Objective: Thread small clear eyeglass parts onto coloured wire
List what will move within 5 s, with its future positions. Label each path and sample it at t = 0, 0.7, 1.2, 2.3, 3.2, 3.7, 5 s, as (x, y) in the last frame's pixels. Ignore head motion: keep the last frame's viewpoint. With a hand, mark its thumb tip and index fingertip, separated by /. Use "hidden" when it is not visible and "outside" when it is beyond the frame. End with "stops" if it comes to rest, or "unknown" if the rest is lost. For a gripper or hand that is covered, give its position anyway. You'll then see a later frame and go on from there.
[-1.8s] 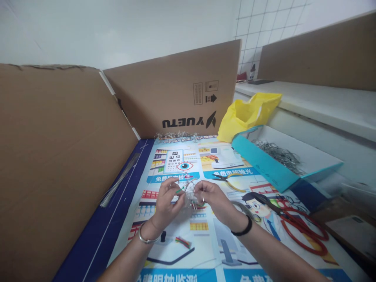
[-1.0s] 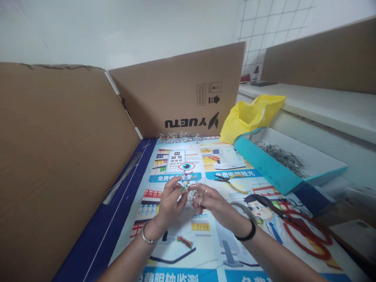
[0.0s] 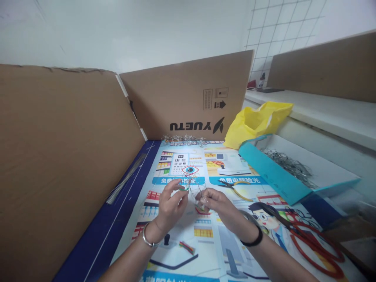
silver wire piece with small clear and coloured parts: (193, 192) (189, 194) (187, 199) (191, 189) (192, 188) (193, 188) (188, 191)
left hand: (184, 194)/(187, 194) (184, 187)/(181, 182) (190, 191)/(190, 193) (180, 188)/(182, 192) (188, 191)/(184, 190) (183, 189)/(190, 190) (183, 187)/(185, 189)
right hand: (202, 199)/(207, 204) (205, 215)/(211, 213) (200, 221)/(208, 218) (203, 196)/(210, 200) (203, 192)/(206, 194) (205, 190)/(207, 192) (206, 188)/(206, 191)

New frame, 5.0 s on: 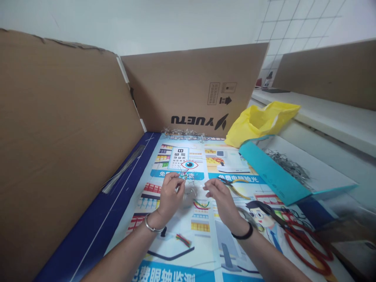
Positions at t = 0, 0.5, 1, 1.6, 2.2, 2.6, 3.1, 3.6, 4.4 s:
left hand: (183, 181)/(184, 183) (184, 183)/(187, 184) (184, 182)/(186, 182) (185, 184)/(189, 185) (185, 182)/(183, 177) (184, 181)/(184, 177) (186, 185)/(188, 185) (195, 187)/(201, 190) (193, 184)/(194, 193)
right hand: (207, 184)/(207, 187) (196, 192)/(194, 187) (202, 189)/(198, 191) (204, 187)/(199, 188) (206, 183)/(203, 185) (208, 184)/(204, 185) (208, 183)/(205, 185) (202, 188)/(197, 189) (202, 191)/(193, 188)

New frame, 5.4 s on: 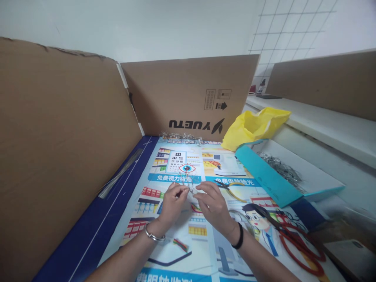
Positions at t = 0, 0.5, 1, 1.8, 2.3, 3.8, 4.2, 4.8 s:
right hand: (202, 197)/(193, 198) (198, 209)/(200, 212) (204, 211)/(201, 213) (207, 208)/(203, 209) (207, 204)/(204, 207) (205, 209)/(199, 211) (202, 208)/(195, 210) (209, 203)/(206, 207)

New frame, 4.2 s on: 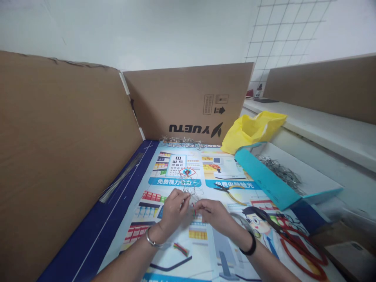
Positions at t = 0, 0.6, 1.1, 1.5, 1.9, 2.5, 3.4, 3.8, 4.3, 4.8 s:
small bunch of curved coloured wires: (197, 209) (199, 206) (200, 208) (201, 208) (201, 207) (198, 206) (200, 204) (204, 203) (203, 203) hidden
right hand: (202, 212)/(195, 213) (209, 206)/(206, 210) (205, 209)/(208, 212) (204, 206)/(205, 210) (210, 203)/(205, 203) (203, 206)/(201, 209) (207, 204)/(206, 207) (210, 197)/(209, 200) (206, 194)/(209, 196) (196, 192)/(193, 194)

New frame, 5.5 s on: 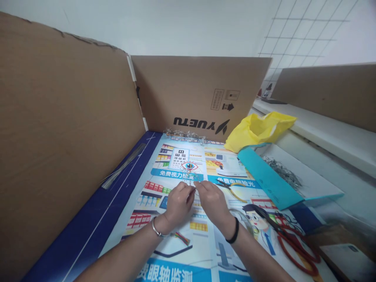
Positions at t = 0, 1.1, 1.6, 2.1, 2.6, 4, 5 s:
right hand: (200, 188)/(194, 183) (202, 187)/(196, 188) (202, 188)/(196, 189) (200, 190)/(194, 187) (200, 191)/(194, 190) stops

